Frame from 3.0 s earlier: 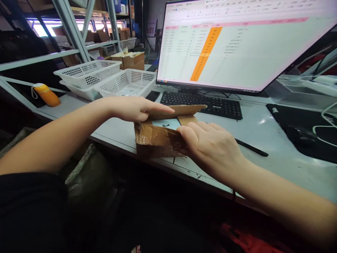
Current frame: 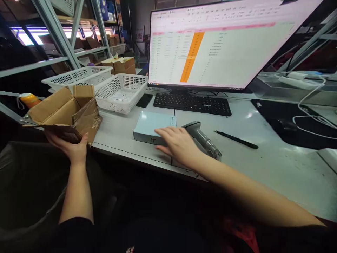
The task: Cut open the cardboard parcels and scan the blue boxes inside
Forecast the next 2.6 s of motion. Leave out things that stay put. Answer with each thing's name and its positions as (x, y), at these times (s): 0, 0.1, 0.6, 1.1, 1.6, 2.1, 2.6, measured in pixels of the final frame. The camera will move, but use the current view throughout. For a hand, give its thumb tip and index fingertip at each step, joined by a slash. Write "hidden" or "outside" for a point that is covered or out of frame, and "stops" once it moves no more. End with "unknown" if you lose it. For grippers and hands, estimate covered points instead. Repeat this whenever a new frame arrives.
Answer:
open brown cardboard box: (66, 116) (67, 115) (67, 118) (75, 117) stops
grey barcode scanner: (203, 138) (203, 138) (203, 136) (210, 109) (215, 122) (210, 139) (210, 139)
black computer mouse: (286, 126) (286, 126) (286, 126) (286, 126) (286, 126) (282, 125) (279, 123)
left hand: (87, 133)/(49, 128) (89, 134)/(49, 130) (97, 146)/(67, 144) (132, 141)/(129, 131) (134, 140)/(130, 129) (135, 141)/(127, 128) (144, 139)/(145, 122)
right hand: (158, 144)/(155, 130) (176, 130)/(175, 117) (192, 129)/(191, 128) (196, 108)/(191, 109) (199, 120)/(196, 114) (260, 108)/(270, 104) (273, 118)/(283, 119)

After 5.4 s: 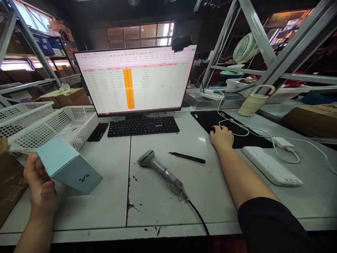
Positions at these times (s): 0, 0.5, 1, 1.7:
right hand: (211, 130)/(213, 128) (211, 130)/(214, 126) (207, 129)/(210, 127) (205, 122)/(217, 117)

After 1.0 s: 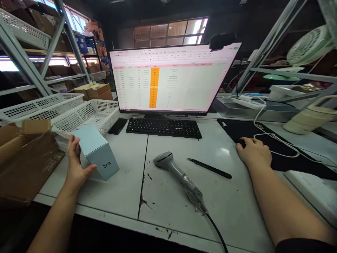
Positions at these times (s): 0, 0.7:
left hand: (98, 164)/(77, 139) (82, 160)/(69, 137)
right hand: (238, 141)/(241, 139) (237, 132)/(254, 128)

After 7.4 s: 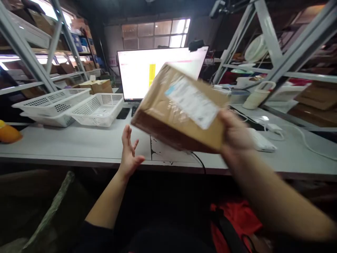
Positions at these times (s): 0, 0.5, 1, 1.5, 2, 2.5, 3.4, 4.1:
grey barcode scanner: hidden (178, 133) (175, 134) (193, 143) (186, 132) (181, 136) stops
taped cardboard parcel with shipping label: (182, 109) (129, 126) (139, 130) (143, 125) stops
left hand: (142, 155)/(126, 125) (115, 108)/(108, 102) (122, 120)/(116, 113) (141, 127)/(137, 120) (139, 126)/(134, 119) (138, 129)/(133, 121) (133, 125)/(126, 119) (139, 137)/(133, 130)
right hand: (197, 113)/(190, 112) (137, 149)/(138, 159) (173, 134)/(176, 125) (197, 150)/(187, 142) (185, 136)/(182, 126) (180, 127)/(177, 126) (179, 118)/(176, 117) (178, 113)/(176, 110)

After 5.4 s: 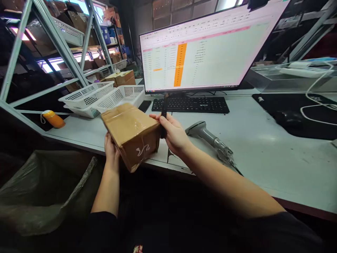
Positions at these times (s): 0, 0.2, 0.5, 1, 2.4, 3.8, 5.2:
black utility knife: (164, 118) (164, 120) (162, 135) (156, 145) (164, 131) (181, 111) (177, 139)
taped cardboard parcel with shipping label: (133, 135) (132, 136) (133, 132) (136, 132) (144, 136) (149, 126) (157, 125)
right hand: (157, 115)/(157, 119) (161, 117)/(159, 120) (170, 140)/(159, 131) (162, 150)/(148, 146) (170, 138)/(164, 130) (180, 117)/(176, 106) (174, 143)/(168, 137)

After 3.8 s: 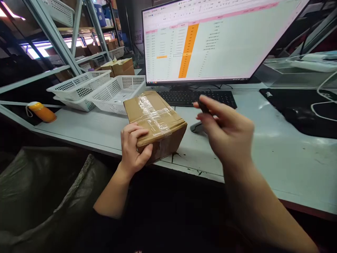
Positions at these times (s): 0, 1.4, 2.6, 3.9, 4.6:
black utility knife: (204, 108) (185, 143) (200, 149) (154, 117) (142, 122)
taped cardboard parcel with shipping label: (155, 125) (165, 124) (170, 122) (134, 131) (120, 128)
left hand: (152, 144)/(148, 132) (157, 137)/(164, 133) (174, 141)/(179, 136) (127, 151)/(127, 145) (126, 153)/(126, 146)
right hand: (194, 114)/(189, 101) (184, 144)/(177, 138) (204, 139)/(190, 138) (164, 119)/(154, 114) (123, 129)/(126, 133)

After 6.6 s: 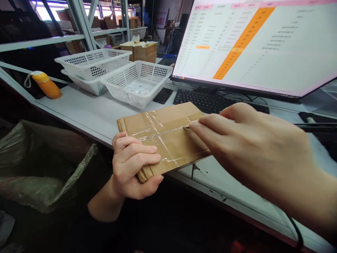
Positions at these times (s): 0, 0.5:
black utility knife: (258, 128) (251, 123)
taped cardboard parcel with shipping label: (163, 138) (178, 144)
left hand: (162, 175)/(158, 160) (150, 168)/(155, 150)
right hand: (216, 127)/(203, 138) (252, 122)/(245, 124)

